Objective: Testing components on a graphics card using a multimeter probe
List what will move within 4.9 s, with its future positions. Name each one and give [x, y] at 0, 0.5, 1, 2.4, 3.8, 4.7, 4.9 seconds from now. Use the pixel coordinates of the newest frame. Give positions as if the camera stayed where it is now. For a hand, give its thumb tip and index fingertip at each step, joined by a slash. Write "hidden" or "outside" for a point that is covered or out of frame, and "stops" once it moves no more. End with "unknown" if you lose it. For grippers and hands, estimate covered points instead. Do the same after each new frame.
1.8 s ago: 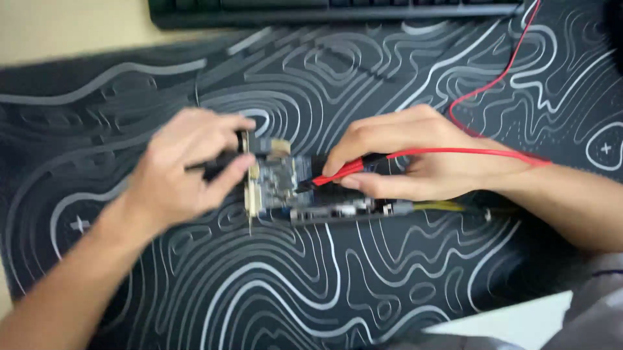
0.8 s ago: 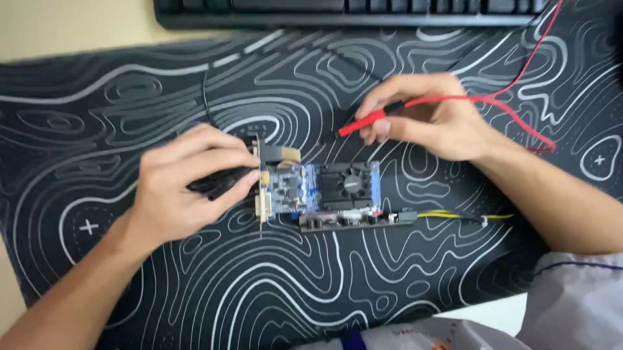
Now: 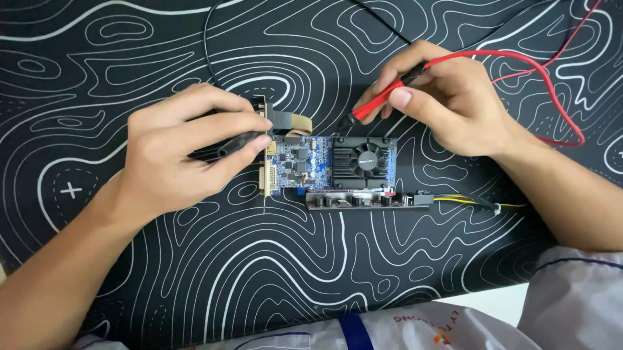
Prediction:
red multimeter probe: [380, 99] [354, 101] [342, 91] [339, 93] [341, 90] [375, 87] [442, 116]
black multimeter probe: [241, 142] [248, 141] [246, 142] [237, 140] [228, 149] [222, 133] [223, 131]
right hand: [391, 91]/[378, 89] [357, 89]/[353, 91] [341, 81]/[339, 83] [331, 100]/[318, 48] [336, 97]/[339, 98] [370, 97]/[376, 76] [434, 111]/[452, 92]

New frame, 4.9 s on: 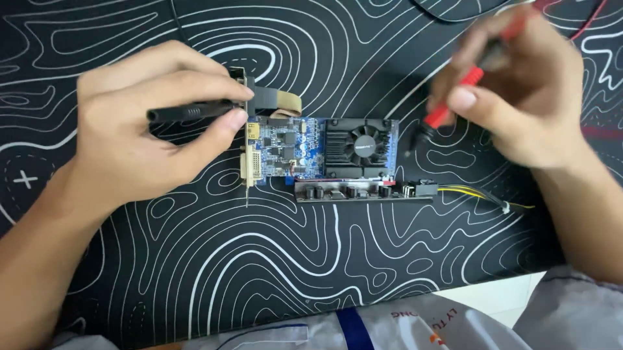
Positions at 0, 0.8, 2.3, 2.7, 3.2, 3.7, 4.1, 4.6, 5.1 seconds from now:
red multimeter probe: [456, 95] [471, 174] [476, 162] [465, 154] [476, 164] [470, 155] [440, 89] [352, 112] [351, 118]
black multimeter probe: [195, 111] [191, 119] [204, 116] [205, 117] [203, 121] [206, 123] [211, 121] [217, 120] [219, 119]
left hand: [245, 103]/[247, 91] [244, 104]/[246, 91] [248, 115]/[256, 97] [249, 113]/[255, 99] [248, 115]/[254, 98] [250, 115]/[256, 98] [250, 116]/[257, 100] stops
right hand: [447, 89]/[469, 65] [456, 188]/[459, 165] [469, 177]/[485, 139] [473, 163]/[479, 131] [448, 194]/[485, 134] [445, 182]/[482, 120] [409, 128]/[419, 87] [357, 123]/[333, 84] [358, 131]/[334, 108]

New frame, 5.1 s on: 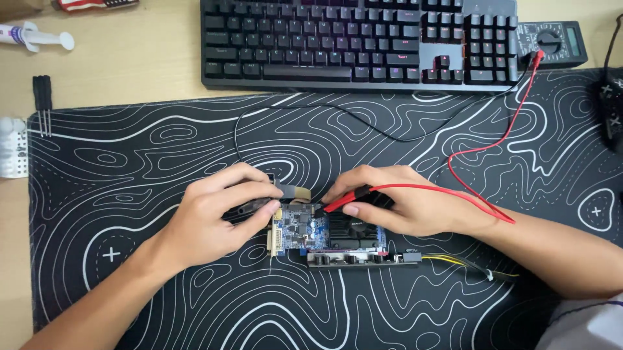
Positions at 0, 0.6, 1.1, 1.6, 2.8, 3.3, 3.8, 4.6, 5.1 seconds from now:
red multimeter probe: [343, 201] [342, 204] [344, 204] [345, 204] [345, 202] [332, 214] [323, 219] [323, 218] [301, 190]
right hand: [348, 210]/[331, 196] [351, 211]/[336, 202] [349, 207]/[335, 202] [349, 207]/[335, 202] [348, 208]/[338, 199] [338, 222]/[330, 208] [327, 226]/[319, 213] [328, 225]/[317, 215] [300, 195]/[296, 187]

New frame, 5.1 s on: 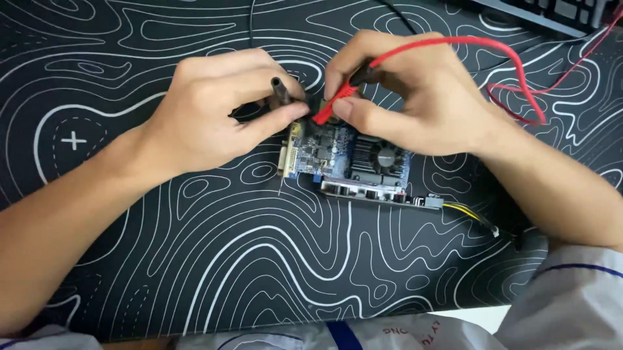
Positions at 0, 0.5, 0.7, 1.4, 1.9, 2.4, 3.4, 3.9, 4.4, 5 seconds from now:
red multimeter probe: [340, 96] [328, 111] [325, 112] [320, 114] [319, 118] [329, 122] [337, 129] stops
right hand: [338, 102]/[333, 91] [323, 117]/[322, 107] [321, 120]/[319, 109] [318, 122]/[323, 113] [312, 130]/[325, 112] [317, 143]/[321, 119] [322, 145]/[326, 122] [326, 146]/[331, 120] [329, 146]/[336, 125] [329, 144]/[339, 127]

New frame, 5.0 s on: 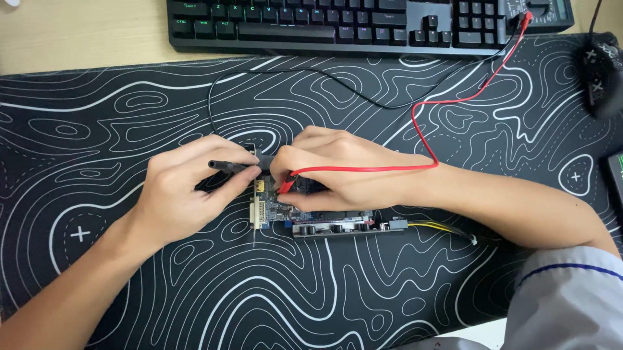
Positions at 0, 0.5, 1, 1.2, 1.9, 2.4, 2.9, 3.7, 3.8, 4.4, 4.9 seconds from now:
red multimeter probe: [286, 185] [286, 185] [287, 184] [289, 183] [289, 189] [287, 211] [285, 219] stops
left hand: [257, 170]/[254, 161] [257, 168]/[254, 157] [259, 169]/[242, 139] stops
right hand: [281, 200]/[284, 184] [280, 199]/[284, 184] [279, 205]/[277, 184] [282, 203]/[279, 180] [282, 207]/[278, 185] [278, 224]/[280, 207] [275, 224]/[277, 215] [278, 220]/[283, 214] stops

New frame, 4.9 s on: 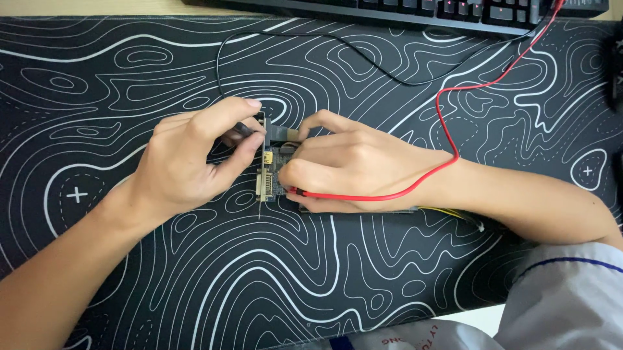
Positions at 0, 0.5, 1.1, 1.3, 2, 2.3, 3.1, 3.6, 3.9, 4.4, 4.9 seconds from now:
red multimeter probe: [296, 191] [297, 184] [300, 181] [314, 162] [311, 173] [308, 174] stops
right hand: [289, 192]/[294, 187] [290, 194]/[293, 181] [297, 196]/[296, 175] [303, 190]/[304, 166] [300, 190]/[299, 167] [296, 191]/[297, 169] [295, 186]/[303, 166] stops

